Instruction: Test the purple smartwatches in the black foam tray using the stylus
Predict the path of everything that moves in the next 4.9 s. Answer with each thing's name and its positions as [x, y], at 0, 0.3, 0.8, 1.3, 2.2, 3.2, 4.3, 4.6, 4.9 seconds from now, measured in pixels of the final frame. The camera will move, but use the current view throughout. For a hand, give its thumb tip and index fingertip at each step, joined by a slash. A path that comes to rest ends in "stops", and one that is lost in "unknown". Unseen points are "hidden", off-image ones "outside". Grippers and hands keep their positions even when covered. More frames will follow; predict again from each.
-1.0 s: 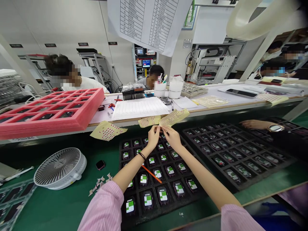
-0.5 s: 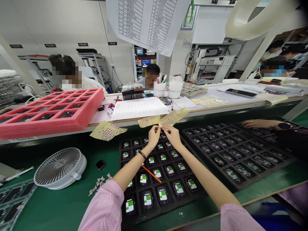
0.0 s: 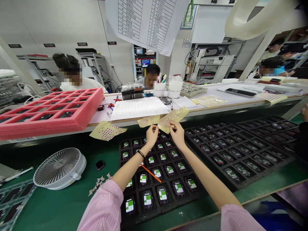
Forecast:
purple smartwatch: hidden hidden [163, 138] [167, 132] hidden [167, 134] [115, 160] [132, 160] [133, 161]
yellow sticker sheet: [172, 119] [173, 120] [169, 121] [169, 121] [167, 121] [166, 120] [163, 121] stops
left hand: [158, 127]/[158, 128] [158, 127]/[158, 128] [164, 137]/[163, 135] [167, 129]/[166, 127] [169, 129]/[169, 128] [168, 136]/[168, 134] [118, 163]/[113, 154] [133, 168]/[127, 153] [132, 169]/[128, 153]
right hand: [170, 126]/[168, 123] [179, 121]/[182, 119] [175, 129]/[175, 132] [170, 131]/[169, 130] [170, 129]/[167, 128] [171, 128]/[168, 130] [136, 161]/[128, 162] [141, 157]/[134, 154] [141, 157]/[134, 154]

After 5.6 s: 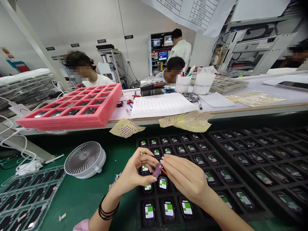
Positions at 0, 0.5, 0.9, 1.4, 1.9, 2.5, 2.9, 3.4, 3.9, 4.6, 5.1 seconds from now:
purple smartwatch: [157, 171] [159, 172] [160, 172] [161, 172] [158, 170] [153, 168] [93, 135] [74, 132] [70, 126] hidden hidden
pink foam tray: [76, 104] [76, 104] [76, 104] [76, 104] [76, 104] [76, 104] [76, 104] [74, 106] [46, 95] [46, 100] [56, 107]
left hand: [158, 182]/[152, 157] [161, 182]/[153, 158] [161, 183]/[153, 158] [162, 184]/[153, 158] [160, 180]/[150, 156] [155, 182]/[145, 156] [82, 132]/[94, 128] [61, 130]/[77, 127] [78, 127]/[78, 121] [98, 111]/[103, 102] [100, 133]/[108, 126]
right hand: [167, 169]/[159, 165] [170, 172]/[163, 168] [169, 169]/[164, 165] [170, 172]/[163, 166] [171, 168]/[161, 152] [160, 174]/[152, 154] [154, 171]/[142, 156] [102, 126]/[89, 117] [78, 88]/[70, 78] [79, 91]/[70, 81] [87, 102]/[78, 91]

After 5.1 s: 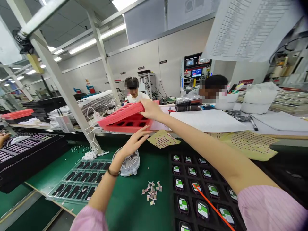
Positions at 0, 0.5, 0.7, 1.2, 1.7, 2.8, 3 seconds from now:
orange stylus: [213, 207] [213, 207] [213, 207] [213, 207] [219, 170] [199, 158] hidden
pink foam tray: [124, 114] [134, 113] stops
left hand: [149, 135]/[153, 131] [187, 190]/[190, 190] [204, 196]/[206, 194] [209, 193]/[207, 194] [199, 169]/[200, 167] [177, 158]/[175, 152] [179, 160]/[177, 153]
right hand: [141, 111]/[138, 104] [182, 157]/[176, 148] [217, 182]/[209, 178] [229, 192]/[221, 188] [214, 160]/[200, 158] [184, 153]/[185, 152] [189, 150]/[187, 150]

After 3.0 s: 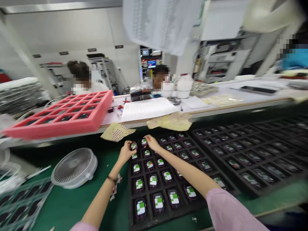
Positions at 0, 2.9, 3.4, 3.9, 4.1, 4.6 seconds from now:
purple smartwatch: [133, 146] hidden hidden hidden [145, 142] [144, 144]
purple smartwatch: [144, 142] [161, 138] [160, 138] [160, 137] [159, 139] [158, 141]
right hand: [143, 138]/[142, 138] [162, 134]/[159, 134] [161, 133]/[159, 134] [161, 135]/[158, 134] [161, 137]/[158, 134] [159, 139]/[158, 136]

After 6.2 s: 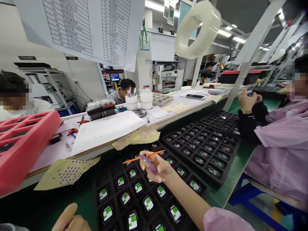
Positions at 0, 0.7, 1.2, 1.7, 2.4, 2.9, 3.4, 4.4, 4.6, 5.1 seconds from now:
orange stylus: [143, 157] [139, 158] [138, 162] [138, 161] stops
purple smartwatch: [149, 164] [131, 164] [130, 168] [131, 169] [133, 169] [132, 169] [135, 168] stops
right hand: [156, 173]/[139, 157] [132, 171]/[129, 157] [130, 169]/[128, 161] [130, 167]/[130, 162] [131, 163]/[130, 163] [130, 169]/[130, 163] [131, 164]/[132, 163] stops

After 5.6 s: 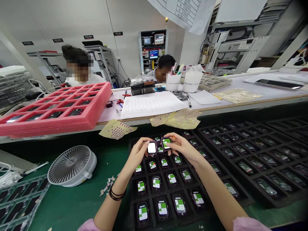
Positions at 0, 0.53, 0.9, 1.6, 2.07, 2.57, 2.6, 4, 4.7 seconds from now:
orange stylus: [175, 139] [174, 138] [174, 138] [174, 138] [175, 138] [175, 138] [175, 138] [166, 145] [167, 149]
purple smartwatch: [152, 148] [152, 145] [150, 150] [149, 150] [153, 147] [152, 146] [151, 146] [156, 151] [158, 158]
purple smartwatch: [167, 143] [167, 142] [168, 143] [168, 144] [168, 143] [168, 143] [168, 143] [161, 147] [163, 155]
left hand: [151, 141]/[153, 142] [155, 147]/[152, 140] [152, 142]/[151, 145] [154, 143]/[151, 145] [158, 150]/[154, 142] [157, 148]/[153, 142] [157, 147]/[153, 142] [158, 153]/[160, 143] [160, 160]/[165, 146]
right hand: [165, 144]/[164, 138] [165, 147]/[165, 137] [166, 141]/[165, 138] [165, 149]/[165, 139] [166, 143]/[166, 137] [167, 141]/[166, 137] [167, 141]/[166, 137] [158, 151]/[156, 141] [164, 159]/[156, 147]

